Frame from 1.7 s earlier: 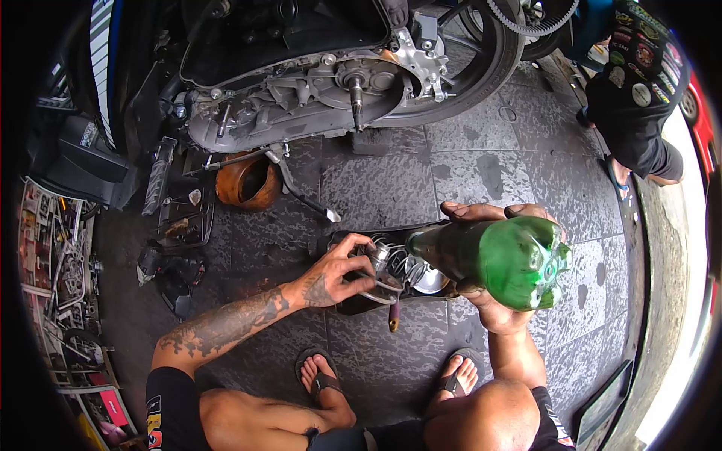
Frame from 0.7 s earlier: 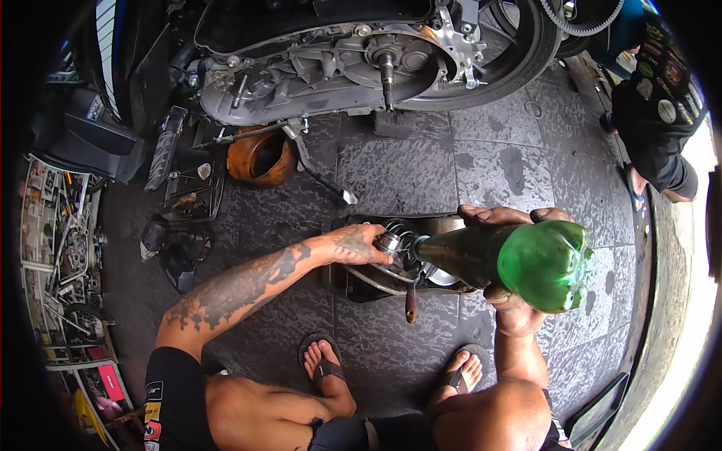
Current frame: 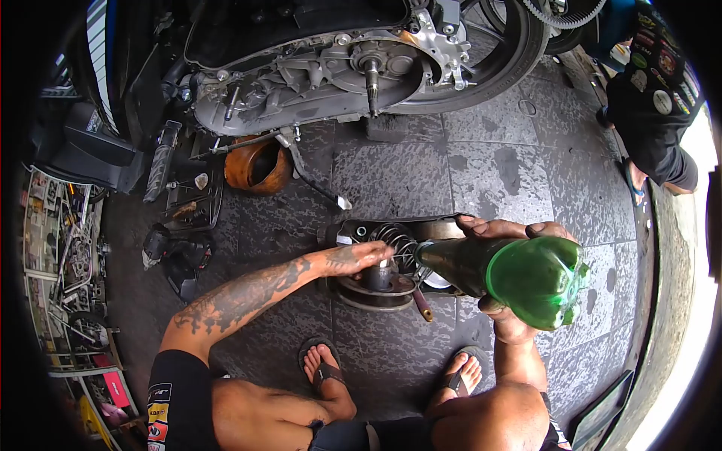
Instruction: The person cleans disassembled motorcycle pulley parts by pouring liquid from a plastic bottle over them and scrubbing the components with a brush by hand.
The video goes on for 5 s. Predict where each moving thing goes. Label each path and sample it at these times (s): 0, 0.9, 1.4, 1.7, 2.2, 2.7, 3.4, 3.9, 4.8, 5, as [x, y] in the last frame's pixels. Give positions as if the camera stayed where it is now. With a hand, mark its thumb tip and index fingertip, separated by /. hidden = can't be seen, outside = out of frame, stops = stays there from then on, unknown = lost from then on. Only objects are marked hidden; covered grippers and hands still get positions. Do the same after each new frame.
green plastic bottle: [510, 274] [487, 287] [473, 263] [441, 256] [403, 241] [317, 215] [385, 258] [331, 247] [292, 247] [286, 243]
steel pulley with hub shaft: [377, 284] [381, 255] [378, 257] [379, 258] [374, 261] [375, 257] stops
dark-handled brush: [421, 302] [421, 302] [421, 302] [421, 302] [421, 302] hidden hidden [426, 306] [379, 252] [383, 274]
left hand: [393, 255]/[389, 262] [391, 263]/[376, 239] [378, 267]/[373, 235] [375, 271]/[369, 235] [380, 272]/[378, 221] [337, 236]/[345, 219] [401, 279]/[404, 238] [355, 263]/[341, 221] [317, 260]/[301, 221] [309, 255]/[295, 222]
right hand: [458, 322]/[525, 232] [444, 301]/[487, 254] [451, 281]/[459, 235] [399, 276]/[431, 202] [370, 293]/[403, 192] [400, 304]/[448, 230] [487, 296]/[500, 263] [439, 309]/[423, 284] [379, 264]/[381, 248] [385, 274]/[385, 263]

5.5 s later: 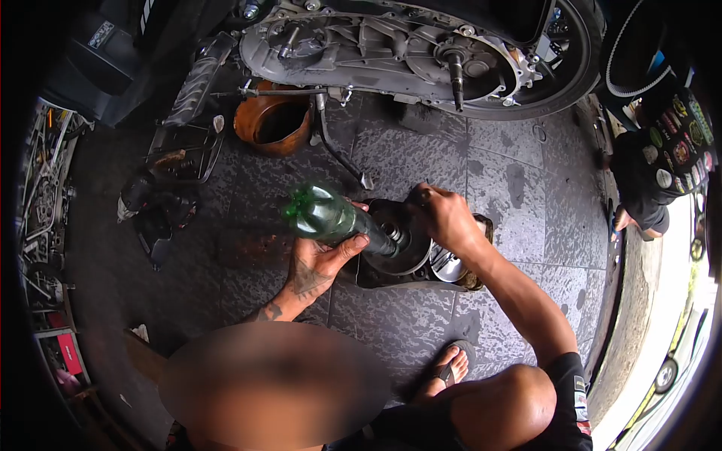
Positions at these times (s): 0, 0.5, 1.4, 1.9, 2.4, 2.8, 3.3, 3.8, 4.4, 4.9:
green plastic bottle: [336, 220] [355, 237] [322, 263] [299, 267] [301, 256] [302, 251] [304, 246] [315, 248] stops
dark-handled brush: [420, 203] [433, 185] [377, 197] [394, 243] [418, 249] [395, 257] [397, 238] [394, 212] [418, 210] [388, 199]
left hand: [367, 241]/[356, 207] [381, 264]/[370, 218] [350, 279]/[336, 238] [322, 282]/[309, 243] [322, 267]/[312, 232] [320, 258]/[311, 227] [320, 251]/[309, 221] [334, 259]/[325, 227] [340, 263]/[328, 228] [346, 261]/[334, 226]
right hand: [414, 207]/[420, 198] [426, 198]/[432, 192] [375, 203]/[379, 196] [389, 270]/[382, 249] [414, 252]/[423, 238] [385, 265]/[393, 245] [388, 251]/[399, 244] [392, 218]/[397, 202] [411, 211]/[413, 199] [388, 207]/[395, 195]

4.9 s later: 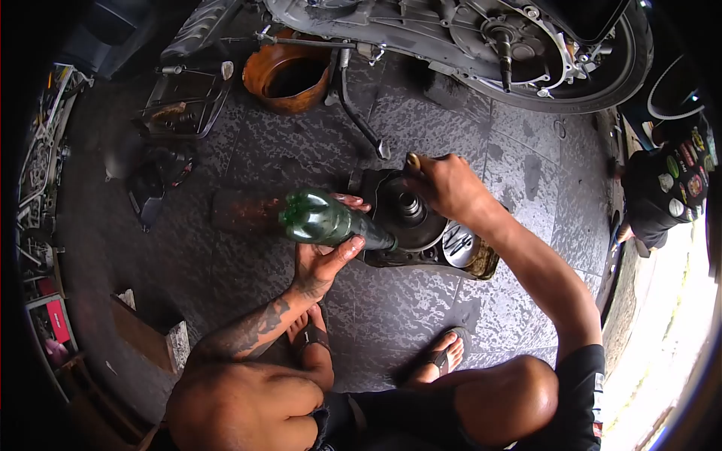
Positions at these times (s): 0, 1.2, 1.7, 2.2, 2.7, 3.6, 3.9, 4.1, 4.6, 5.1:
green plastic bottle: [333, 223] [342, 205] [373, 214] [356, 238] [301, 185] [313, 134] [316, 127] [294, 162] [299, 161] [299, 161]
dark-handled brush: [416, 175] [492, 220] [451, 191] [495, 215] [498, 217] [494, 206] [496, 210] [495, 215] [506, 220] [482, 197]
left hand: [364, 240]/[352, 198] [360, 214]/[342, 167] [386, 221]/[365, 167] [307, 197]/[329, 201] [289, 152]/[316, 179] [312, 120]/[274, 86] [328, 132]/[316, 111] [311, 156]/[296, 135] [293, 166]/[246, 141] [386, 234]/[382, 224]
right hand: [412, 182]/[420, 170] [465, 217]/[470, 207] [429, 187]/[431, 173] [477, 206]/[475, 207] [477, 208]/[478, 207] [476, 200]/[474, 200] [477, 204]/[475, 203] [475, 208]/[472, 206] [484, 209]/[481, 206] [452, 199]/[457, 191]

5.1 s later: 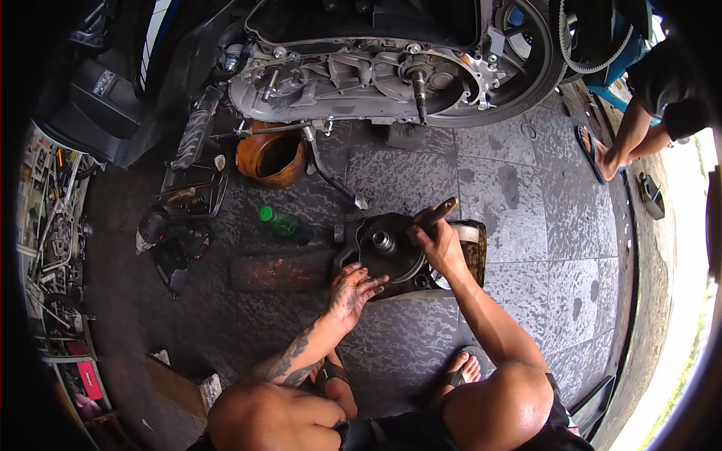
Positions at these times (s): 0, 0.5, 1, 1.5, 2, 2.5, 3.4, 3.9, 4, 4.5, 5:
steel pulley with hub shaft: [388, 248] [388, 249] [388, 248] [403, 254] [369, 242] [347, 223] [342, 235] [338, 236] [339, 238] [344, 246] [339, 250]
dark-handled brush: [431, 219] [445, 247] [445, 220] [472, 242] [463, 218] [430, 225] [406, 258] [391, 277] stops
dark clutch shoe assembly: hidden hidden hidden hidden hidden [386, 275] [375, 280] [397, 277] [406, 266] [439, 251] [445, 265]
left hand: [368, 270]/[366, 263] [364, 262]/[358, 255] [367, 271]/[361, 266] [374, 269]/[369, 265] [346, 239]/[343, 224] [310, 221]/[319, 211] [309, 233]/[318, 223] [306, 238]/[312, 227] [305, 238]/[312, 229] [311, 247]/[315, 237] [311, 250]/[315, 240]
right hand: [418, 229]/[422, 221] [422, 246]/[429, 236] [416, 240]/[422, 227] [439, 252]/[440, 234] [429, 227]/[428, 222] [420, 243]/[427, 233] [377, 276]/[365, 258] [399, 293]/[406, 267] [401, 283]/[415, 257] [451, 240]/[458, 233] [446, 267]/[461, 251]

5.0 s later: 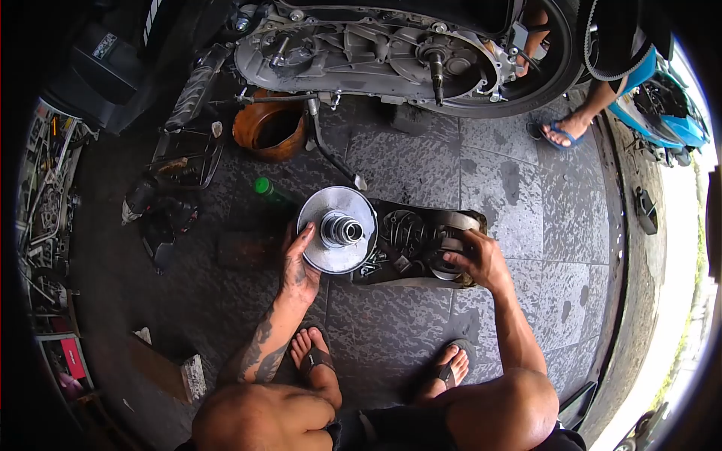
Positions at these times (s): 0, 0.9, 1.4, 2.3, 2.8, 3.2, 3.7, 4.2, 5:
dark-handled brush: [400, 259] [400, 259] [400, 259] [400, 259] [400, 259] [400, 259] [400, 259] [400, 259] [416, 228]
large coil spring: [404, 230] [404, 227] [460, 240] [491, 246] stops
finned pulley face disc: hidden hidden [402, 235] [401, 237] [409, 238] [434, 252] [449, 267] [451, 273] [484, 281]
right hand: [447, 256]/[461, 241] [404, 242]/[394, 225] [452, 254]/[468, 219] [405, 233]/[403, 215] [410, 243]/[407, 221] [441, 262]/[447, 243] [468, 284]/[455, 253] [468, 293]/[459, 259] [404, 227]/[409, 221]

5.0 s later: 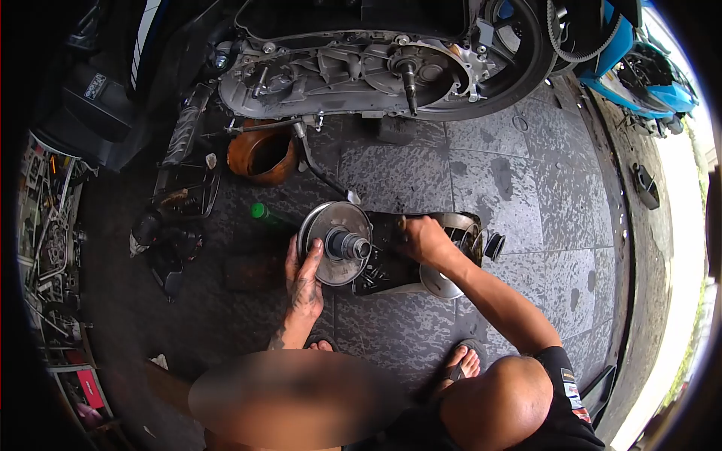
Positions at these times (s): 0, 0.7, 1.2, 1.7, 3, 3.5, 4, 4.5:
steel pulley with hub shaft: [337, 244] [362, 236] [372, 250] [376, 250] [367, 242] [374, 250] [379, 268] [365, 256]
dark-handled brush: [403, 236] [424, 261] [433, 235] [434, 236] [424, 271] [386, 234] [398, 260] [386, 242]
left hand: [316, 242]/[309, 228] [331, 224]/[328, 219] [353, 236]/[353, 228] [364, 236]/[361, 225] [343, 235]/[338, 224] [353, 241]/[353, 229] [362, 268]/[363, 240] [353, 261]/[343, 227]
right hand: [398, 236]/[402, 230] [406, 268]/[408, 259] [421, 240]/[420, 229] [420, 238]/[419, 228] [409, 267]/[410, 258] [388, 234]/[385, 222] [398, 269]/[383, 258] [392, 242]/[387, 231]

